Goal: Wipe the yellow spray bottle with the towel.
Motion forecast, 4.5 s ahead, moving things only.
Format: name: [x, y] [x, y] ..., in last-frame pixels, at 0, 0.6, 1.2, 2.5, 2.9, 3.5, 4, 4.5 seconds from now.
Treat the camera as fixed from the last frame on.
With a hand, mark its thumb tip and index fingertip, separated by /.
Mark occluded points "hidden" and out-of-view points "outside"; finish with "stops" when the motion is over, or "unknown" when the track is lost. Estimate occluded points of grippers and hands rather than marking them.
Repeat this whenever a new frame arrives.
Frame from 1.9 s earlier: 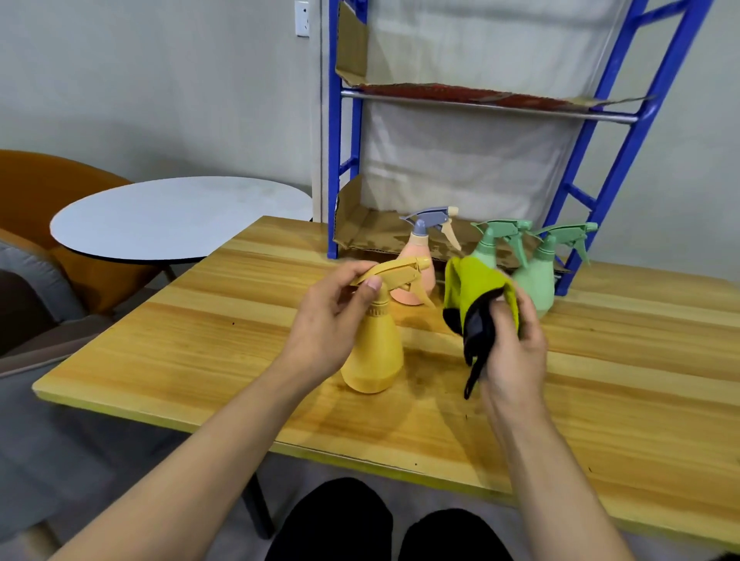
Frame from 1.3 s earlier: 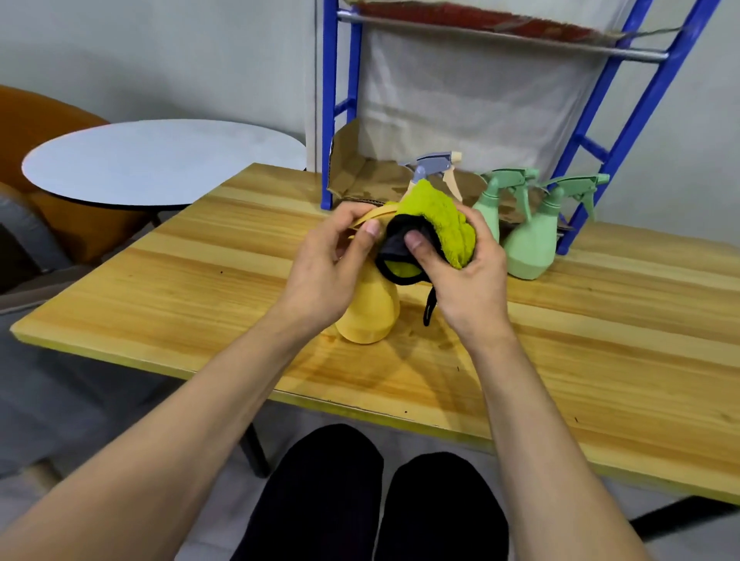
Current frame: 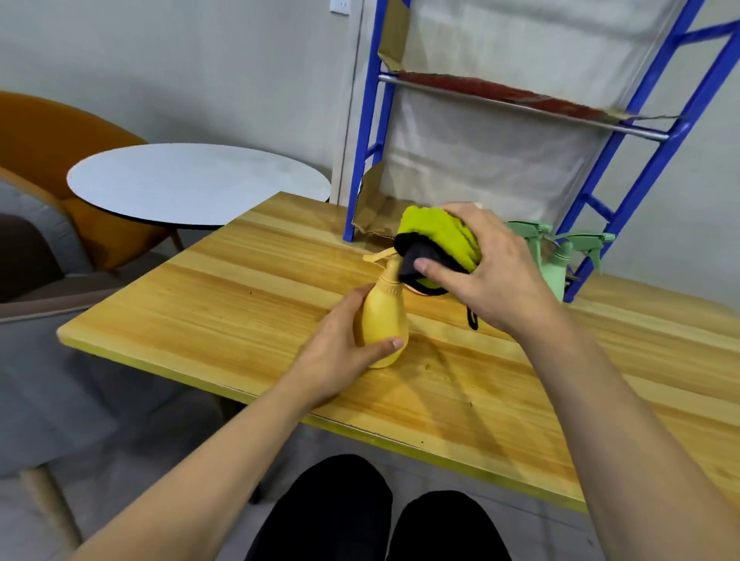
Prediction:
yellow spray bottle: [386, 307] [387, 309] [387, 312] [399, 311] [400, 306] [399, 311] stops
yellow-green towel with black trim: [436, 246] [400, 251] [357, 257] [475, 252] [469, 276] [434, 324] [433, 335] [432, 313]
left hand: [403, 343]/[378, 284] [400, 342]/[379, 285] [402, 339]/[382, 292] [411, 343]/[390, 289] [413, 340]/[384, 286] [407, 291]/[404, 275] [407, 291]/[399, 267] [410, 293]/[398, 268]
right hand: [421, 259]/[437, 216] [393, 271]/[389, 219] [351, 261]/[367, 235] [484, 234]/[482, 229] [465, 274]/[479, 261] [436, 319]/[450, 293] [434, 330]/[435, 294] [432, 315]/[431, 278]

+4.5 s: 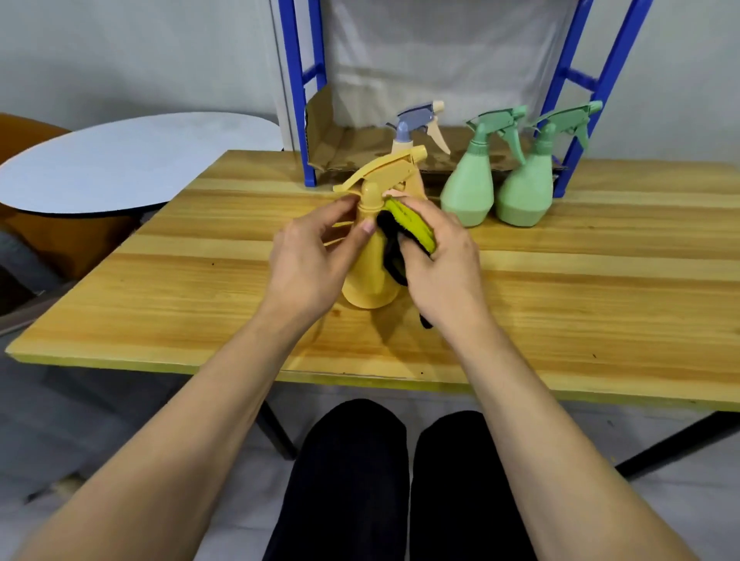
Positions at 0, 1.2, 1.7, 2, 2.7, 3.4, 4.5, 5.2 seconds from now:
yellow spray bottle: [370, 245] [380, 235] [382, 236] [383, 234] [370, 239] [359, 239] [375, 245] [381, 234]
yellow-green towel with black trim: [405, 236] [419, 268] [423, 267] [425, 273] [429, 270] [392, 238] [416, 219] [420, 274]
left hand: [373, 218]/[357, 195] [372, 234]/[361, 198] [379, 235]/[371, 200] [378, 234]/[367, 200] [368, 238]/[358, 210] [362, 250]/[354, 222] [362, 249]/[367, 219] [381, 238]/[365, 210]
right hand: [405, 238]/[395, 196] [421, 279]/[416, 233] [424, 258]/[416, 212] [422, 289]/[420, 235] [427, 259]/[442, 227] [396, 239]/[396, 199] [405, 224]/[415, 174] [418, 277]/[419, 237]

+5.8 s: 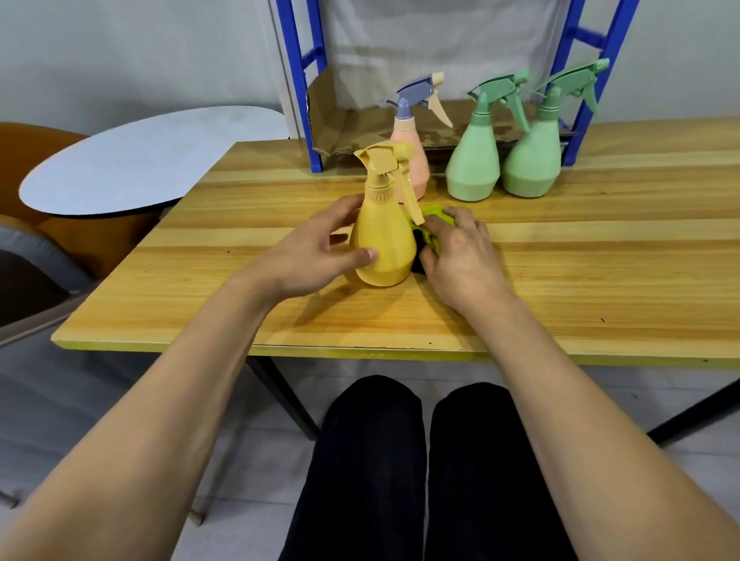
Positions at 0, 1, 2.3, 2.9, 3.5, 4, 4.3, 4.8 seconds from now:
yellow spray bottle: [383, 223] [367, 216] [372, 222] [364, 228] [376, 225] [366, 220] [344, 208] [343, 152]
yellow-green towel with black trim: [432, 231] [425, 260] [426, 260] [423, 265] [428, 240] [405, 243] [403, 253] [417, 235]
left hand: [376, 251]/[374, 195] [340, 241]/[353, 200] [390, 254]/[355, 211] [362, 255]/[356, 205] [372, 217]/[364, 188] [363, 216]/[355, 189] [345, 202]/[321, 189] [356, 148]/[324, 147]
right hand: [427, 247]/[422, 215] [418, 277]/[417, 246] [415, 280]/[423, 250] [415, 285]/[417, 253] [425, 218]/[423, 203] [407, 232]/[404, 206] [411, 256]/[409, 228] [419, 251]/[420, 221]

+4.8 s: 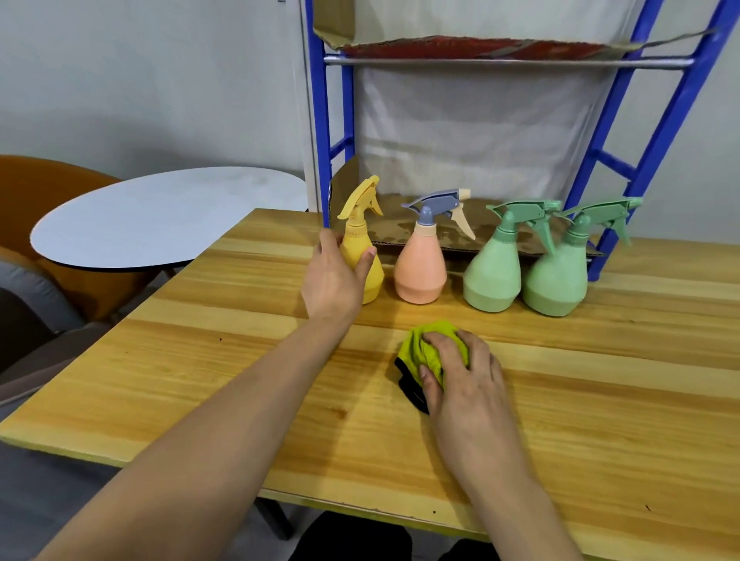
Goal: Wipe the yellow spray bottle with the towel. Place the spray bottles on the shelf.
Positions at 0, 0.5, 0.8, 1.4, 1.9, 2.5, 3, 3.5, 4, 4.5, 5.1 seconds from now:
yellow spray bottle: [358, 249] [357, 246] [357, 246] [357, 246] [357, 246] [357, 246] [357, 246] [357, 246] [362, 242] [359, 242] [370, 101]
yellow-green towel with black trim: [428, 356] [427, 352] [436, 368] [388, 387] [358, 374] [200, 377] [188, 376] [175, 371] stops
pink spray bottle: [421, 256] [421, 256] [421, 256] [421, 256] [421, 256] [421, 256] [421, 256] [421, 256] [417, 242] [415, 248] [469, 111]
left hand: [372, 248]/[339, 241] [364, 280]/[339, 261] [418, 356]/[404, 364] [350, 336]/[362, 330] [284, 333]/[293, 322] [163, 356]/[170, 330] [175, 400]/[197, 365] [326, 294]/[325, 267] [370, 265]/[344, 229] [379, 276]/[341, 232] [407, 147]/[352, 73]
right hand: [429, 373]/[432, 338] [418, 361]/[429, 329] [467, 341]/[471, 336] [403, 363]/[420, 352] [376, 345]/[386, 336] [203, 375]/[222, 348] [208, 391]/[214, 351] [408, 280]/[431, 260] [387, 254]/[433, 236] [382, 271]/[432, 242] [442, 146]/[499, 80]

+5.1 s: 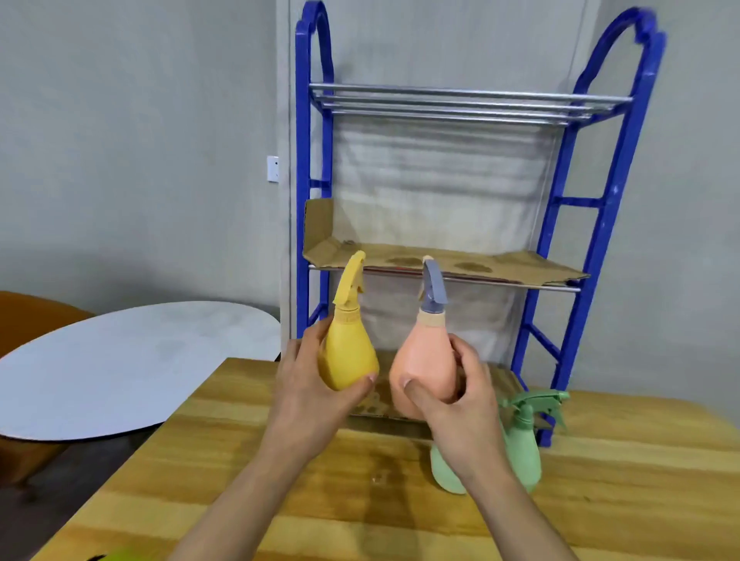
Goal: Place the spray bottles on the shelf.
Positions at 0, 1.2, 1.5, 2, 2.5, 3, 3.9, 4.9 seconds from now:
yellow spray bottle: [348, 333] [417, 223] [414, 224] stops
pink spray bottle: [425, 353] [483, 228] [479, 230] stops
green spray bottle: [449, 465] [449, 465] [449, 465] [449, 465] [449, 465] [449, 465] [454, 442] [413, 446]
green spray bottle: [520, 445] [520, 445] [520, 445] [520, 445] [520, 445] [520, 445] [508, 441] [495, 444]
left hand: [378, 373]/[334, 311] [434, 242]/[398, 222] [435, 243]/[397, 224] [426, 253]/[398, 228] [425, 250]/[396, 223] [449, 298]/[445, 273] [462, 469]/[444, 414] [445, 491]/[400, 432]
right hand: [406, 378]/[446, 330] [471, 239]/[496, 216] [468, 242]/[494, 222] [465, 244]/[489, 227] [471, 244]/[499, 226] [514, 281]/[518, 256] [503, 453]/[535, 438] [476, 470]/[520, 440]

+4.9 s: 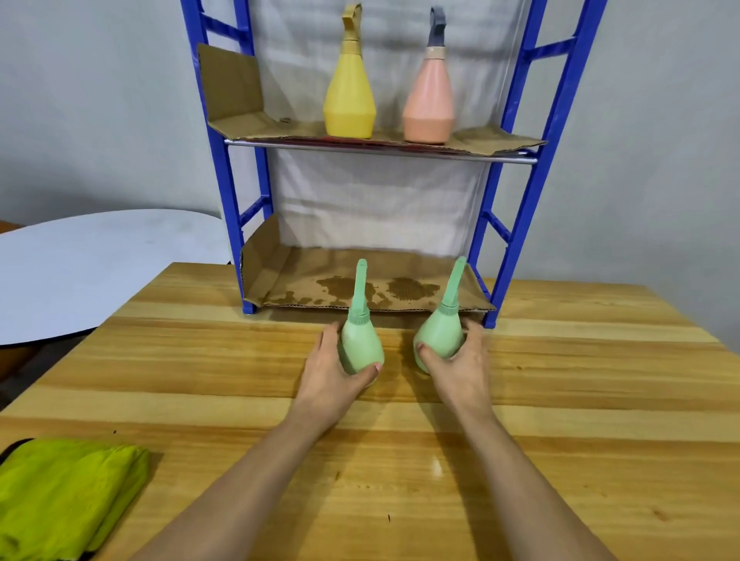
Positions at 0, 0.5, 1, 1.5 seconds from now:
green spray bottle: [360, 332] [345, 277] [339, 259] [342, 258]
green spray bottle: [443, 327] [429, 272] [411, 257] [410, 259]
left hand: [381, 366]/[341, 317] [365, 300]/[332, 263] [355, 278]/[329, 249] [358, 278]/[330, 249]
right hand: [415, 347]/[461, 319] [414, 291]/[444, 260] [397, 272]/[421, 252] [396, 277]/[420, 255]

